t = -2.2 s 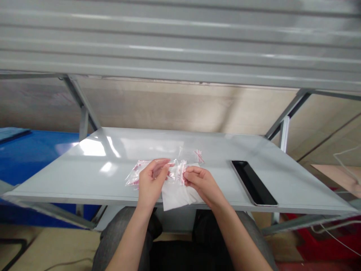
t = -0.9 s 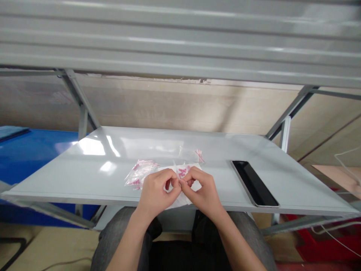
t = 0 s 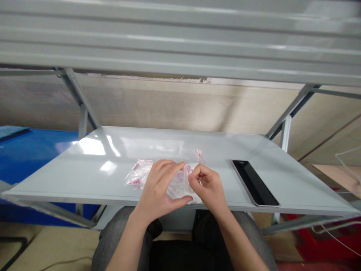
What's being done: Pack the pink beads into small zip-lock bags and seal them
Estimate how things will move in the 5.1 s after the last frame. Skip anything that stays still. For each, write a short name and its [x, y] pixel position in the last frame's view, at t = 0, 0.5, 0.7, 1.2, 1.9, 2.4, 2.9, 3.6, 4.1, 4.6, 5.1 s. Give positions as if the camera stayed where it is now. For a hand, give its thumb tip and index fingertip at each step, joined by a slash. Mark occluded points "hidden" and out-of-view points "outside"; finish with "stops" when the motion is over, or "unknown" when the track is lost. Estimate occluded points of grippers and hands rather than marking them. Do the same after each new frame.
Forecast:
small clear zip-lock bag: [180, 183] [178, 182] [178, 182] [178, 182] [177, 186] [168, 177] stops
left hand: [190, 194]/[188, 166] [183, 183]/[184, 168] [182, 184]/[187, 170] [183, 183]/[185, 169] [183, 188]/[188, 172] [175, 181]/[175, 163] [178, 181]/[178, 166] [176, 177]/[175, 165] stops
right hand: [188, 177]/[194, 184] [186, 176]/[190, 179] [185, 177]/[185, 178] [188, 175]/[187, 179] [187, 181]/[184, 182] [193, 171]/[190, 170] [185, 178]/[183, 178] [183, 175]/[182, 176] [182, 178]/[180, 178] [185, 170]/[182, 170] [187, 174]/[184, 175]

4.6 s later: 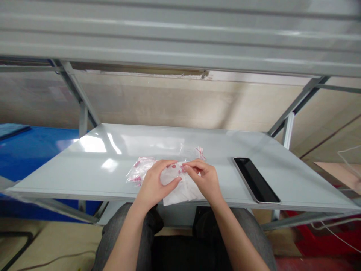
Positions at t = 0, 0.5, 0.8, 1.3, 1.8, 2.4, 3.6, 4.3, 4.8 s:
small clear zip-lock bag: [171, 175] [170, 175] [170, 175] [171, 175] [172, 176] [173, 176] [176, 183] [176, 190] [178, 188]
left hand: [178, 177]/[178, 164] [177, 175]/[177, 162] [177, 175]/[178, 163] [178, 176]/[178, 164] [179, 176]/[179, 164] [179, 177]/[179, 165] [172, 174]/[167, 183] [175, 182]/[175, 183] [178, 177]/[175, 181]
right hand: [186, 167]/[183, 167] [188, 171]/[185, 172] [187, 172]/[184, 173] [188, 169]/[187, 170] [188, 167]/[186, 169] [186, 172]/[184, 174] [181, 175]/[192, 168] [182, 179]/[196, 173] [184, 177]/[195, 175]

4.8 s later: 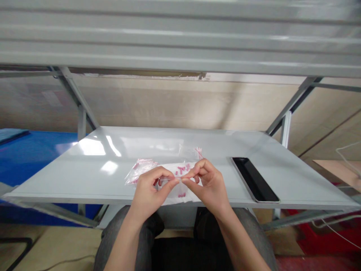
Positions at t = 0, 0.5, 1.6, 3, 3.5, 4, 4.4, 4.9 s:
small clear zip-lock bag: [178, 189] [175, 190] [141, 172] [141, 170] [141, 170] [141, 170] hidden hidden
small clear zip-lock bag: hidden hidden [190, 155] [189, 153] [191, 154] [190, 156] [187, 157] [186, 165]
left hand: [177, 178]/[174, 183] [171, 182]/[168, 187] [135, 159]/[132, 151] [181, 158]/[184, 159] [181, 160]/[184, 159] [184, 155]/[178, 145] [175, 152]/[168, 140] [186, 161]/[182, 167]
right hand: [182, 179]/[194, 176] [181, 180]/[195, 177] [147, 209]/[145, 173] [203, 159]/[193, 157] [202, 154]/[196, 152] [198, 154]/[199, 147] [192, 160]/[191, 162] [183, 165]/[186, 169]

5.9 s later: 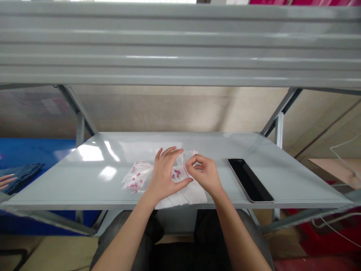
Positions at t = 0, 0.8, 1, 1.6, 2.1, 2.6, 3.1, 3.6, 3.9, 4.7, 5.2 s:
small clear zip-lock bag: [180, 169] [174, 166] [173, 168] [176, 170] [173, 167] [174, 169] stops
left hand: [191, 179]/[186, 153] [184, 170]/[179, 156] [184, 172]/[180, 158] [185, 174]/[183, 162] [182, 170]/[178, 158] [182, 171]/[179, 160] [180, 170]/[177, 159] [181, 171]/[178, 159] stops
right hand: [188, 165]/[188, 169] [190, 173]/[188, 174] [191, 172]/[188, 174] [188, 162]/[186, 163] [185, 172]/[185, 174] [187, 160]/[185, 162] [189, 169]/[185, 170] [189, 168]/[187, 168] [188, 170]/[186, 171] [188, 166]/[184, 166] [183, 163]/[181, 162]

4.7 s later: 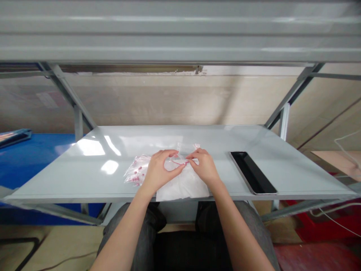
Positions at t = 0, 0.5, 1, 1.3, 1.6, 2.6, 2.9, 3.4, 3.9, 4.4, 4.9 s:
small clear zip-lock bag: [174, 163] [175, 164] [175, 164] [180, 168] [182, 168] [186, 178] [186, 179] [165, 194] [140, 164] stops
left hand: [184, 164]/[180, 154] [184, 166]/[181, 155] [182, 165]/[177, 151] [175, 157]/[175, 155] [175, 160]/[173, 163] [183, 167]/[184, 172] [174, 164]/[176, 176] [153, 182]/[155, 193] [136, 148]/[136, 148] [150, 166]/[152, 157] [149, 167]/[151, 155]
right hand: [190, 159]/[186, 159] [185, 156]/[183, 155] [181, 164]/[182, 165] [188, 159]/[190, 158] [191, 159]/[196, 154] [191, 164]/[195, 169] [189, 168]/[188, 171] [170, 179]/[165, 188] [192, 159]/[186, 158] [203, 157]/[198, 157] [201, 157]/[193, 154]

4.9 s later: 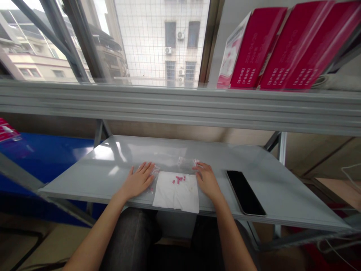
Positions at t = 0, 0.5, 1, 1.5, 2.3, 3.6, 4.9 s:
small clear zip-lock bag: [188, 163] [185, 164] [186, 163] [179, 167] [179, 179] [178, 175] [178, 181]
left hand: [152, 177]/[154, 166] [179, 165]/[180, 165] [178, 164]/[178, 163] [170, 164]/[166, 163] [180, 175]/[178, 182] [180, 178]/[181, 166] [184, 186]/[184, 171]
right hand: [198, 173]/[191, 169] [191, 168]/[191, 164] [197, 162]/[195, 160] [187, 170]/[187, 174] [178, 180]/[182, 184] [187, 173]/[187, 178] [187, 180]/[185, 183]

